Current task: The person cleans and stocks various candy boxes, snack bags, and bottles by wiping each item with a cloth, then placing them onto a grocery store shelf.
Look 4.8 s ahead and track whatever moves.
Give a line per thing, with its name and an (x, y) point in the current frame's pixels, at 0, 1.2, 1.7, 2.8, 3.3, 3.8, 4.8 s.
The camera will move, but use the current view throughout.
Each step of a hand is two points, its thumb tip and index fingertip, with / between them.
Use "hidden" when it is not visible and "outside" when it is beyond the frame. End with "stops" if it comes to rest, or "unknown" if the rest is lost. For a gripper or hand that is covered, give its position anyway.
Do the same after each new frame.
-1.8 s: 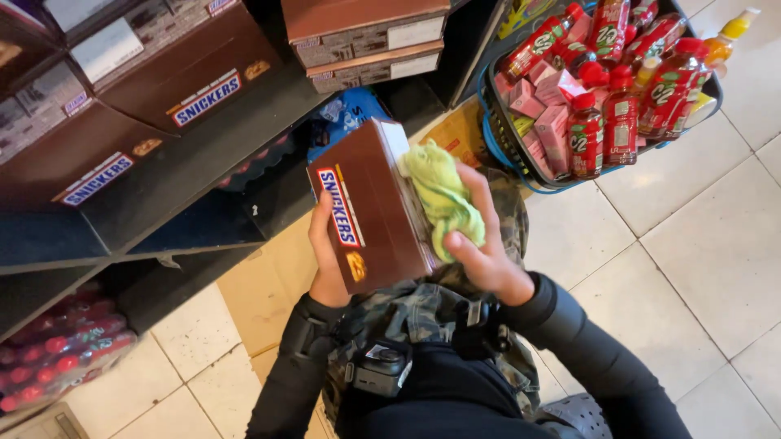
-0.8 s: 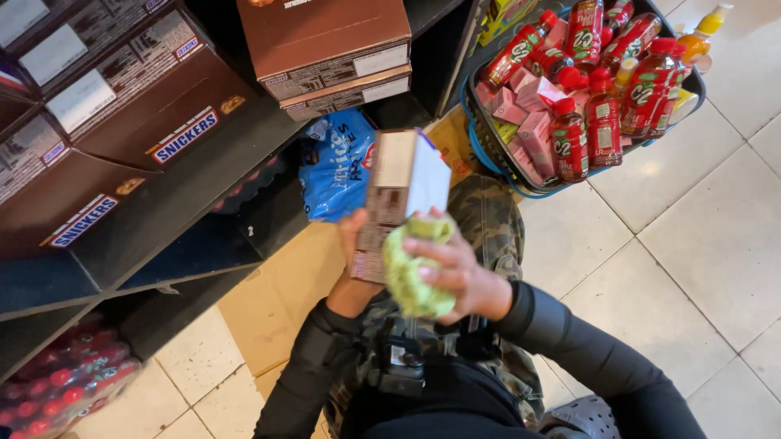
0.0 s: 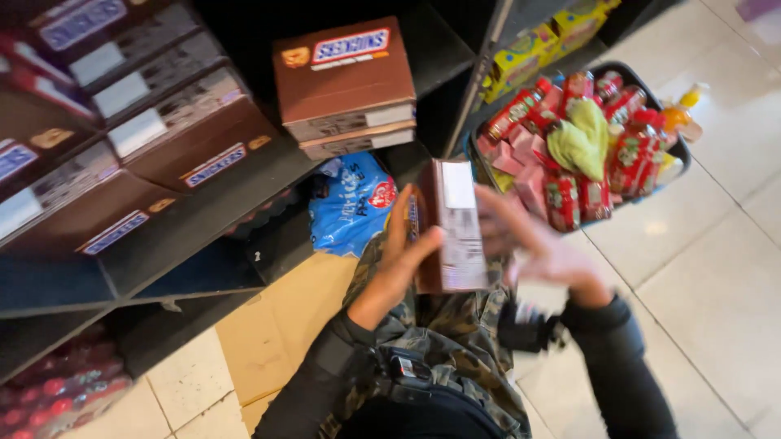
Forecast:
brown Snickers box: (449, 227) (423, 218) (406, 102) (351, 82) (388, 83) (354, 126) (215, 102)
brown Snickers box: (343, 73) (343, 73) (343, 73) (371, 143) (387, 146) (253, 77) (200, 55)
left hand: (430, 230)/(420, 188) (393, 238)/(351, 195) (363, 162)/(329, 102) (331, 140)/(276, 95) (353, 150)/(292, 80) (340, 181)/(235, 127) (223, 132)/outside
right hand: (500, 269)/(486, 187) (469, 228)/(444, 175) (451, 146)/(411, 147) (413, 42)/outside (440, 67)/(421, 38) (417, 145)/(412, 97) (253, 112)/outside

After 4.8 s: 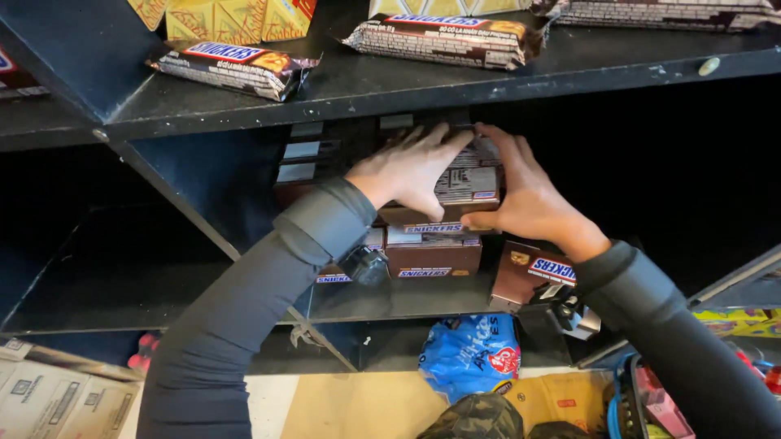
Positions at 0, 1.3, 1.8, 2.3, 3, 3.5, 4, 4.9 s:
brown Snickers box: (447, 205) (434, 181) (426, 174) (423, 160) stops
brown Snickers box: (461, 178) hidden (412, 124) stops
brown Snickers box: (532, 278) (532, 278) (532, 278) (532, 276) (466, 339) (400, 275) (368, 205) (367, 199)
left hand: (438, 223)/(472, 136) (385, 205)/(382, 134) (405, 192)/(384, 119) (496, 297)/(479, 271) (459, 336)/(450, 264) (371, 279)/(344, 255) (338, 229)/(318, 210) (337, 226)/(313, 211)
right hand: (469, 225)/(479, 128) (458, 186)/(468, 133) (507, 186)/(524, 121) (585, 304)/(593, 291) (500, 338)/(521, 282) (443, 303)/(448, 256) (407, 218)/(418, 169) (402, 213)/(407, 169)

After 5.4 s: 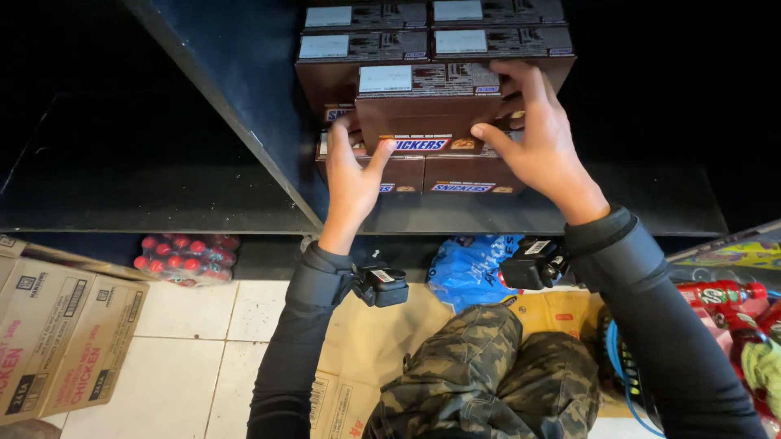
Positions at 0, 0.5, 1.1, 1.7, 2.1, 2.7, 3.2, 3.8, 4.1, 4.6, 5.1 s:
light green cloth: (764, 368) (764, 368) (764, 368) (764, 368) (764, 368) (764, 368) outside (780, 375) (715, 375) outside (584, 393)
blue America's Favorites candy bag: (471, 271) (471, 271) (471, 271) (471, 271) (471, 271) (471, 271) (584, 256) outside outside (751, 437) outside
left hand: (391, 141)/(358, 116) (396, 146)/(358, 114) (387, 140)/(362, 120) (369, 186)/(357, 179) (422, 232)/(416, 237) (452, 264)/(437, 264) (450, 280)/(440, 282) (518, 273)/(509, 268) (598, 296)/(585, 290) (637, 364)/(623, 348) (485, 304)/(481, 298)
right hand: (478, 131)/(500, 68) (475, 139)/(505, 65) (485, 142)/(509, 73) (560, 180)/(569, 147) (633, 288)/(628, 286) outside/(774, 393) outside outside (718, 418)/(767, 401) outside (578, 437)/(594, 396)

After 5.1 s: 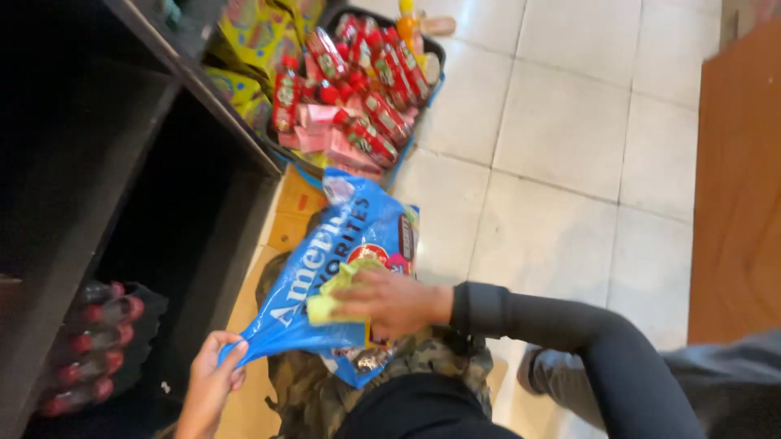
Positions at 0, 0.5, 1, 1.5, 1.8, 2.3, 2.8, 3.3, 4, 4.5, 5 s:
light green cloth: (339, 296) (355, 236) (346, 225) (335, 280) (363, 250) (370, 227) (394, 242) (295, 300) (413, 183) (383, 264) (414, 180)
blue America's Favorites candy bag: (342, 278) (345, 280) (351, 249) (358, 237) (351, 227) (356, 266) (366, 258) (380, 247) (361, 252) (365, 255) (372, 261)
left hand: (247, 346)/(242, 346) (261, 349)/(255, 350) (285, 324)/(264, 331) (278, 305)/(260, 314) (284, 310)/(265, 316) (285, 331)/(268, 332) (281, 316)/(263, 323) (282, 285)/(269, 288) (270, 288)/(250, 293) (351, 295)/(344, 246) (375, 297)/(353, 255)
right hand: (371, 324)/(331, 307) (364, 253)/(351, 234) (353, 242)/(344, 228) (346, 299)/(336, 281) (377, 269)/(370, 251) (377, 242)/(376, 231) (398, 256)/(395, 238) (310, 321)/(290, 301) (417, 190)/(426, 177) (387, 279)/(386, 254) (414, 190)/(426, 172)

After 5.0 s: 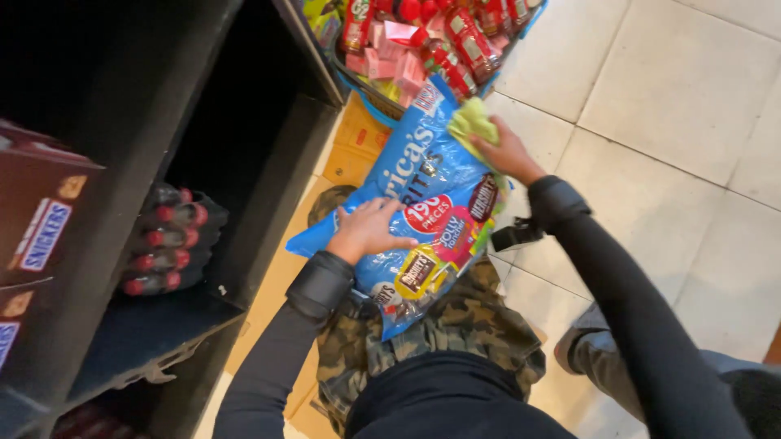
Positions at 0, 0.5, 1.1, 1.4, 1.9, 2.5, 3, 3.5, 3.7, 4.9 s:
light green cloth: (472, 124) (505, 175) (537, 176) (619, 192) (448, 419) (345, 304) (376, 184) (308, 336) (325, 337) (437, 143)
blue America's Favorites candy bag: (415, 207) (417, 212) (415, 202) (424, 164) (396, 232) (381, 249) (379, 260) (388, 232) (387, 229) (412, 235)
left hand: (414, 244)/(397, 199) (436, 148)/(406, 132) (413, 117)/(398, 105) (388, 80)/(362, 66) (272, 195)/(266, 194) (298, 296)/(282, 283) (316, 307)/(312, 295) (326, 308)/(324, 295) (326, 309)/(320, 292) (387, 250)/(382, 249)
right hand: (470, 136)/(487, 116) (502, 172)/(493, 168) (534, 192)/(527, 177) (603, 211)/(608, 164) (497, 384)/(463, 326) (384, 298)/(364, 274) (409, 185)/(402, 154) (358, 320)/(318, 314) (368, 316)/(331, 317) (445, 147)/(447, 128)

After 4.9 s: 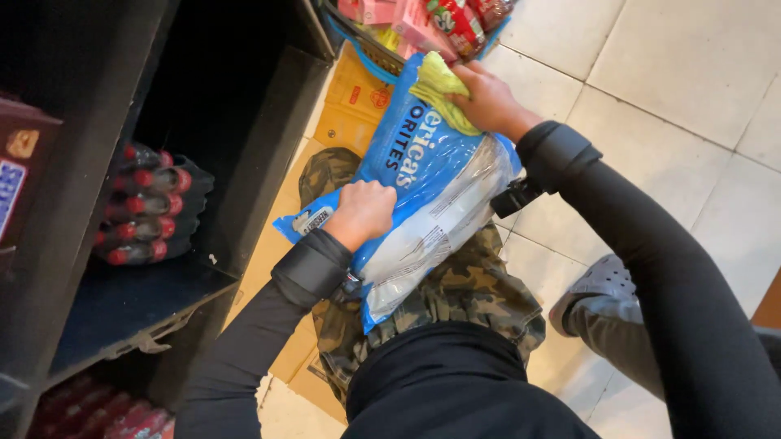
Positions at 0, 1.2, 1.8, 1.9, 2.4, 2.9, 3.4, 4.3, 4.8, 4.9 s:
light green cloth: (442, 90) (509, 158) outside stops
blue America's Favorites candy bag: (412, 193) (400, 193) (406, 181) (403, 184) (380, 216) (323, 237) (333, 289) (189, 398) (153, 311) (139, 301)
left hand: (387, 208)/(381, 208) (416, 229)/(387, 200) (417, 218)/(390, 190) (415, 218)/(388, 191) (381, 152)/(369, 182) (329, 228)/(292, 236) (298, 299)/(306, 288) outside (8, 433)/(10, 406) outside
right hand: (448, 97)/(451, 77) (506, 155)/(512, 144) (497, 61)/(491, 35) (483, 128)/(474, 104) (420, 188)/(422, 163) (353, 306)/(343, 280) (359, 198)/(316, 170) (273, 170)/(251, 160) (164, 20)/outside outside

